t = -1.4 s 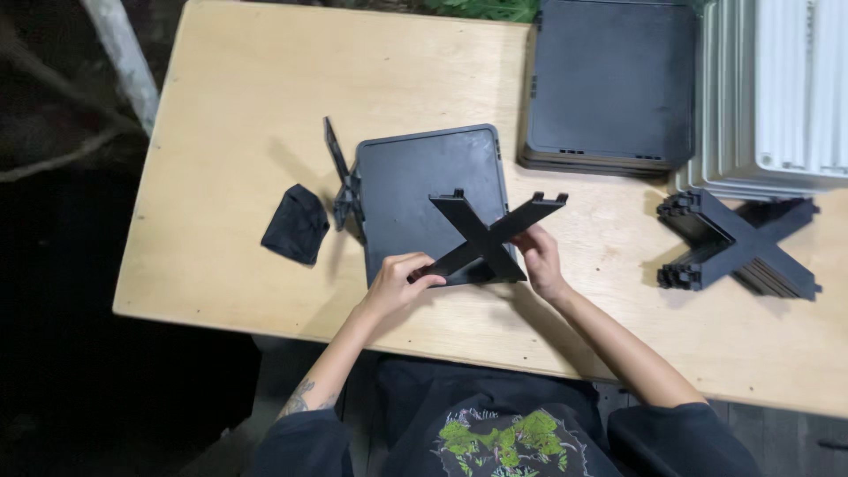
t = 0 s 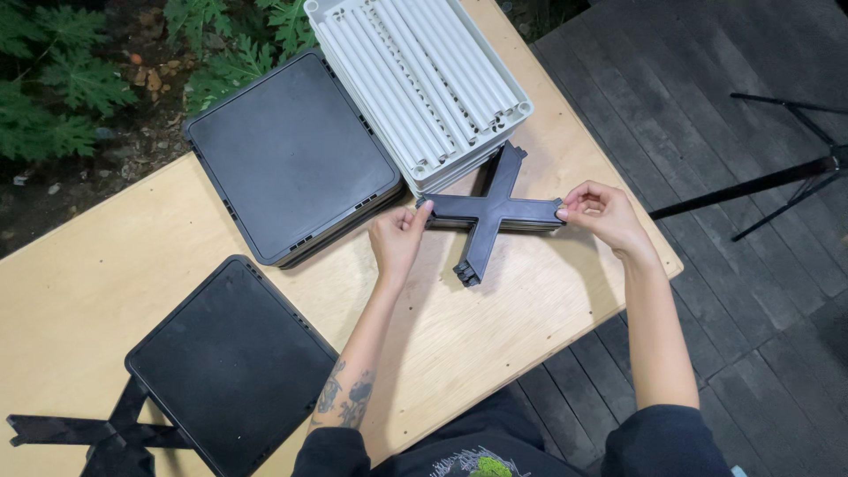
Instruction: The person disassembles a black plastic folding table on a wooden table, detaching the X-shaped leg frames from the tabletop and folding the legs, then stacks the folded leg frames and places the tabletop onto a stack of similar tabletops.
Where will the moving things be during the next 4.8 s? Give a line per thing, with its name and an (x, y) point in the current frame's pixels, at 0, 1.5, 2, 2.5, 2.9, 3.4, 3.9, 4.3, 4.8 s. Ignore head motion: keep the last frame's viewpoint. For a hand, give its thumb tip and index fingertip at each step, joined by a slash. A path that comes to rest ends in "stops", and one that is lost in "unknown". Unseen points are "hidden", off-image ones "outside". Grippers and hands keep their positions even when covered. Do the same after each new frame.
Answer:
black X-shaped leg frame: (117, 432) (135, 395) (123, 406) (124, 412) (135, 401) (132, 441) (123, 421) (252, 357) (504, 250)
left hand: (430, 202)/(413, 234) (167, 379)/(169, 367) (150, 385)/(152, 374) (147, 385)/(147, 371) (166, 369)/(149, 361) (136, 405)/(138, 387) (152, 396)/(119, 388) (293, 353)/(215, 320) (510, 291)/(484, 235)
right hand: (560, 217)/(566, 206) (219, 378)/(182, 342) (216, 394)/(179, 349) (221, 425)/(170, 365) (210, 435)/(163, 367) (214, 426)/(168, 364) (205, 397)/(181, 369) (343, 360)/(324, 309) (542, 263)/(539, 228)

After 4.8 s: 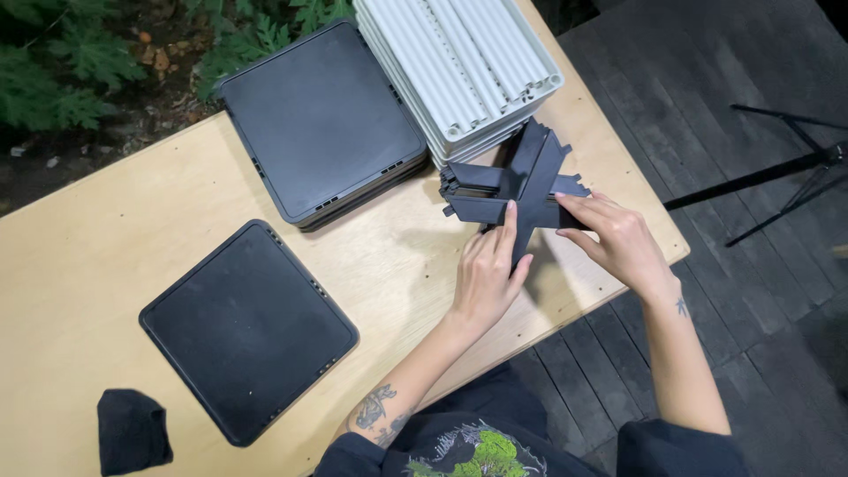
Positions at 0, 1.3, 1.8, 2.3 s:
black X-shaped leg frame: (527, 212) (511, 177) stops
black square plastic tabletop: (249, 331) (249, 331) (259, 315) (247, 275)
left hand: (527, 259)/(506, 201) (277, 283)/(282, 277) (220, 359)/(195, 362) (207, 337)/(166, 317)
right hand: (560, 232)/(560, 196) (431, 248)/(422, 236) (326, 274)/(329, 252) (336, 245)/(342, 196)

